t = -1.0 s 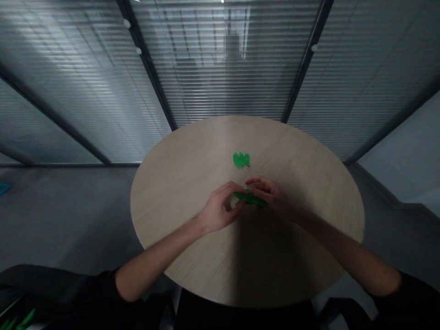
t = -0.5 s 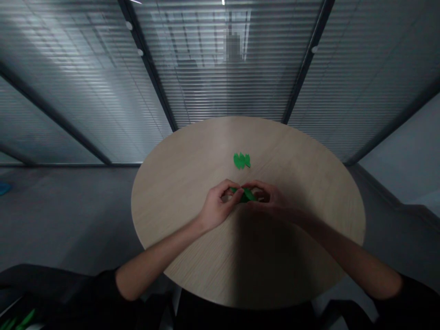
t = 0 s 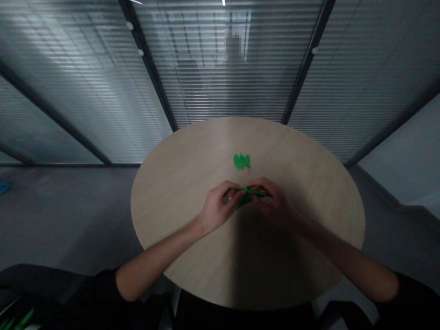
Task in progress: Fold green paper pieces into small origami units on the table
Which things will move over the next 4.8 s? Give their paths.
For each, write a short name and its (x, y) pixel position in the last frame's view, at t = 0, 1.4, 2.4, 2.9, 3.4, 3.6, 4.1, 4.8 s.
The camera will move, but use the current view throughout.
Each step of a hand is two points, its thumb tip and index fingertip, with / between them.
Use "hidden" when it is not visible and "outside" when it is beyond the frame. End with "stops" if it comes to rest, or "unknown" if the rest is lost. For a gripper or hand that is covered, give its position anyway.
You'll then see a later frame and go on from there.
folded green paper piece: (247, 194) (252, 193) (255, 191) (256, 191) (257, 191) stops
left hand: (242, 193)/(243, 193) (245, 195)/(242, 193) (245, 196)/(241, 194) (245, 197)/(238, 197) (245, 197)/(240, 196) (244, 197)/(238, 198) (252, 200)/(253, 191) (249, 197)/(254, 187)
right hand: (251, 197)/(249, 189) (254, 192)/(254, 193) (253, 191)/(254, 192) (255, 194)/(255, 193) (256, 194)/(257, 193) (256, 193)/(257, 193) (254, 196)/(255, 196) (255, 191)/(257, 192)

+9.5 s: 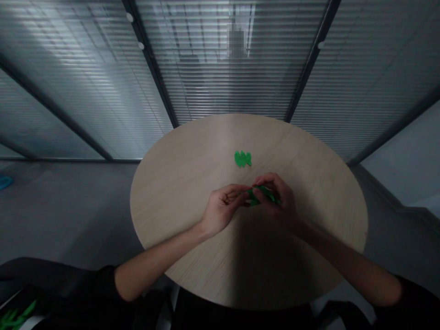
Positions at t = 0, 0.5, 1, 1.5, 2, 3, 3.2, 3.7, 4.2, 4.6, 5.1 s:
folded green paper piece: (262, 194) (261, 194) (262, 194) (260, 194) (260, 195) (255, 195) (251, 195) (249, 194) (247, 192) (244, 194) (241, 193)
left hand: (251, 195)/(252, 192) (248, 193)/(254, 191) (249, 194)/(254, 191) (248, 192)/(255, 191) (252, 199)/(250, 191) (250, 195)/(246, 187) (247, 194)/(245, 186) (246, 193)/(238, 191) (248, 199)/(246, 187) (248, 200)/(248, 195) (246, 200)/(245, 194)
right hand: (255, 190)/(258, 187) (255, 190)/(258, 187) (256, 192)/(259, 188) (258, 191)/(258, 187) (254, 197)/(254, 189) (252, 201)/(250, 195) (252, 201)/(250, 192) (252, 204)/(249, 195) (256, 193)/(256, 192) (254, 195)/(256, 196) (254, 196)/(255, 196)

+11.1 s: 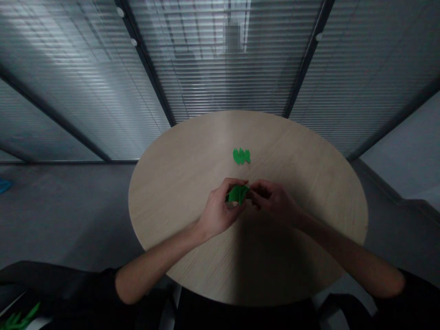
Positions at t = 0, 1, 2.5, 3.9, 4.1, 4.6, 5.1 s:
folded green paper piece: (238, 193) (246, 194) (245, 190) (253, 189) stops
left hand: (243, 201)/(244, 186) (245, 209)/(253, 180) (242, 191)/(243, 195) (241, 193)/(239, 191) (240, 193)/(238, 190) (241, 195)/(239, 190) (241, 195)/(242, 192)

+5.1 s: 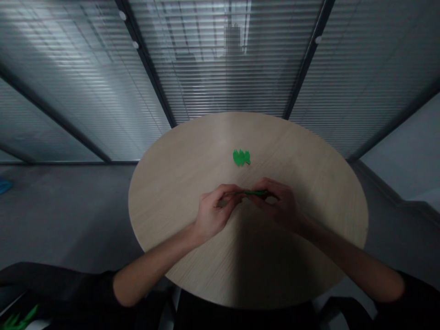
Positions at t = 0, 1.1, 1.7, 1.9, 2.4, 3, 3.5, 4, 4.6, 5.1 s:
left hand: (241, 197)/(242, 193) (239, 184)/(232, 182) (242, 194)/(243, 185) (243, 194)/(244, 186) (243, 194)/(244, 191) (243, 194)/(242, 194) (242, 195)/(240, 197) (245, 196)/(245, 192) stops
right hand: (249, 197)/(251, 199) (250, 192)/(253, 196) (254, 183)/(248, 175) (253, 184)/(247, 177) (251, 186)/(246, 179) (246, 198)/(250, 176) (252, 189)/(251, 185) (251, 194)/(260, 166) (254, 192)/(254, 190) (256, 193)/(250, 192)

